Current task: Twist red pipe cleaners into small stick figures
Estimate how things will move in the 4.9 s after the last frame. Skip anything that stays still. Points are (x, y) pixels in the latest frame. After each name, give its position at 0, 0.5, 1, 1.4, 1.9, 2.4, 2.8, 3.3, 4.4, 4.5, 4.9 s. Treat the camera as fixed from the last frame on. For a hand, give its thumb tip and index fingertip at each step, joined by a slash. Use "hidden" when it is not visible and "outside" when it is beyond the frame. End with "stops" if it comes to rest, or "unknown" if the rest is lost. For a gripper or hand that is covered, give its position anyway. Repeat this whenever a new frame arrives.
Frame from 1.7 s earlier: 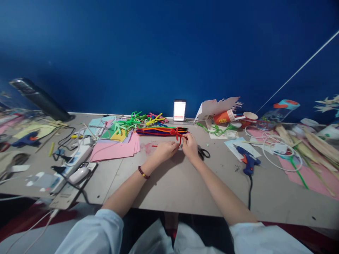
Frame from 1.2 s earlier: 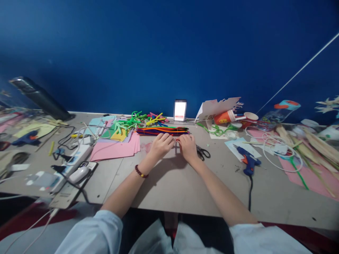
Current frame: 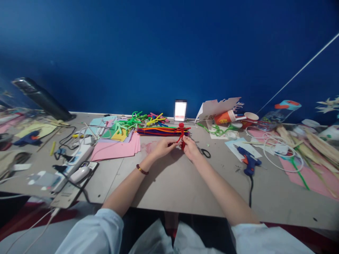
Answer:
red pipe cleaner stick figure: (182, 133) (181, 133) (179, 133) (175, 139) (168, 144) (178, 132) (174, 134) (175, 132) (170, 134) stops
left hand: (178, 144)/(180, 145) (175, 141)/(178, 142) (176, 144)/(175, 147) (172, 140)/(173, 140) (167, 136)/(168, 136) (178, 143)/(177, 149) (177, 145)/(176, 150) (177, 140)/(178, 136) (177, 140)/(173, 139) (176, 140)/(173, 138) (176, 140)/(175, 140)
right hand: (182, 134)/(184, 138) (180, 138)/(182, 136) (181, 137)/(182, 137) (181, 140)/(176, 140) (177, 140)/(174, 142) (181, 136)/(181, 137) (181, 138)/(180, 138) (182, 138)/(180, 138) (174, 140)/(176, 142) stops

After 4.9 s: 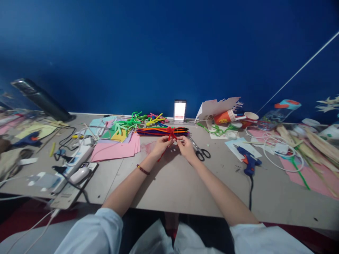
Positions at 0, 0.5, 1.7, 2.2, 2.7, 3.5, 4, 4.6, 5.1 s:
black-handled scissors: (200, 150) (200, 150) (200, 150) (200, 150) (195, 145) (195, 148) (192, 148) (190, 148) (183, 150)
left hand: (176, 140)/(174, 141) (176, 138)/(171, 141) (176, 139)/(174, 139) (173, 138)/(171, 139) (171, 136)/(169, 136) (171, 135)/(167, 136) (168, 133)/(168, 133) (171, 135)/(169, 136) (172, 139)/(171, 141)
right hand: (177, 140)/(177, 141) (178, 140)/(176, 140) (176, 140)/(175, 141) (180, 140)/(178, 139) (198, 149)/(199, 149) (196, 150)/(199, 152) (190, 151)/(192, 152) (190, 152)/(191, 151) (181, 154)/(185, 155)

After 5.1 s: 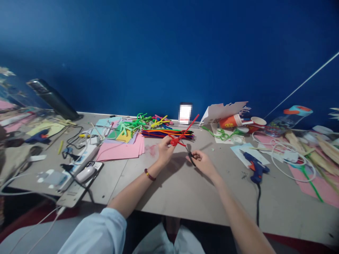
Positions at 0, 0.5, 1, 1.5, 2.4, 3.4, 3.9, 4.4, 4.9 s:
red pipe cleaner stick figure: (176, 141) (182, 145) (182, 144) (181, 145) (181, 145) (171, 137) (173, 135) (180, 140) (185, 147)
black-handled scissors: (190, 154) (189, 155) (188, 156) (187, 156) (188, 156) (201, 151) (198, 155) (193, 147) (193, 147)
short red pipe cleaner piece: hidden hidden hidden hidden (188, 133) (185, 156) stops
left hand: (177, 141)/(176, 144) (182, 148)/(182, 143) (182, 148)/(181, 148) (183, 148)/(181, 148) (184, 147)/(181, 148) (174, 137)/(171, 136) (173, 136)/(172, 134) (181, 141)/(179, 142) (189, 149)/(189, 151)
right hand: (186, 158)/(190, 158) (183, 159)/(191, 161) (184, 157)/(191, 161) (184, 158)/(191, 162) (185, 158)/(192, 162) (197, 153)/(205, 159) (198, 160)/(203, 159) (204, 150)/(198, 148) (193, 152)/(190, 150)

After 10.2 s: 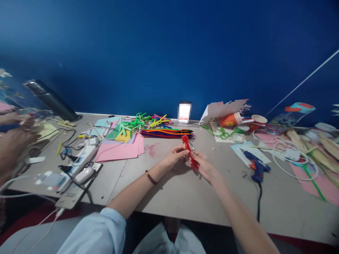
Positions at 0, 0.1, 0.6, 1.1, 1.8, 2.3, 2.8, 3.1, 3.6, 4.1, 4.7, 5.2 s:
red pipe cleaner stick figure: (189, 149) (188, 149) (186, 144) (183, 145) (185, 144) (184, 144) (182, 145) (185, 144) (183, 144) (184, 144) (183, 145) (180, 145)
left hand: (189, 152)/(190, 154) (189, 151)/(190, 153) (190, 150)/(191, 151) (187, 148)/(188, 150) (188, 149)/(189, 147) (184, 146)/(187, 147) (183, 144)/(182, 146) (182, 143)/(188, 144) (185, 146)/(186, 148) (182, 142)/(185, 144) (183, 144)/(185, 146) (178, 140)/(182, 140)
right hand: (190, 153)/(189, 156) (190, 153)/(189, 155) (188, 153)/(186, 152) (184, 155)/(184, 159) (186, 154)/(184, 157) (185, 155)/(183, 159) (183, 157)/(182, 160) (186, 154)/(184, 157) (185, 155)/(183, 159) (186, 154)/(183, 157) (185, 155)/(183, 157) (222, 144)/(239, 133)

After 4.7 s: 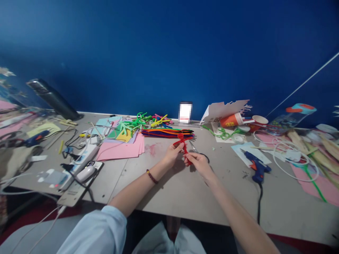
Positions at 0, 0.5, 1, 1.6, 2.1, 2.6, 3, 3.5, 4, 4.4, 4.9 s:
red pipe cleaner stick figure: (184, 145) (180, 144) (173, 144) (176, 141) (175, 139) stops
left hand: (184, 143)/(185, 146) (178, 139)/(182, 140) (173, 139)/(177, 139) (174, 136)/(180, 136) (174, 138)/(174, 138) (175, 138)/(175, 140) (175, 138)/(175, 137) (178, 140)/(177, 140) (179, 141)/(178, 143) stops
right hand: (186, 154)/(183, 157) (223, 144)/(240, 133) (179, 140)/(172, 137) (175, 145)/(176, 148) (176, 141)/(177, 148) (177, 139)/(176, 145) (178, 142)/(177, 142) (179, 141)/(178, 141) (178, 143)/(180, 144) (180, 143)/(181, 144) (176, 144)/(180, 142)

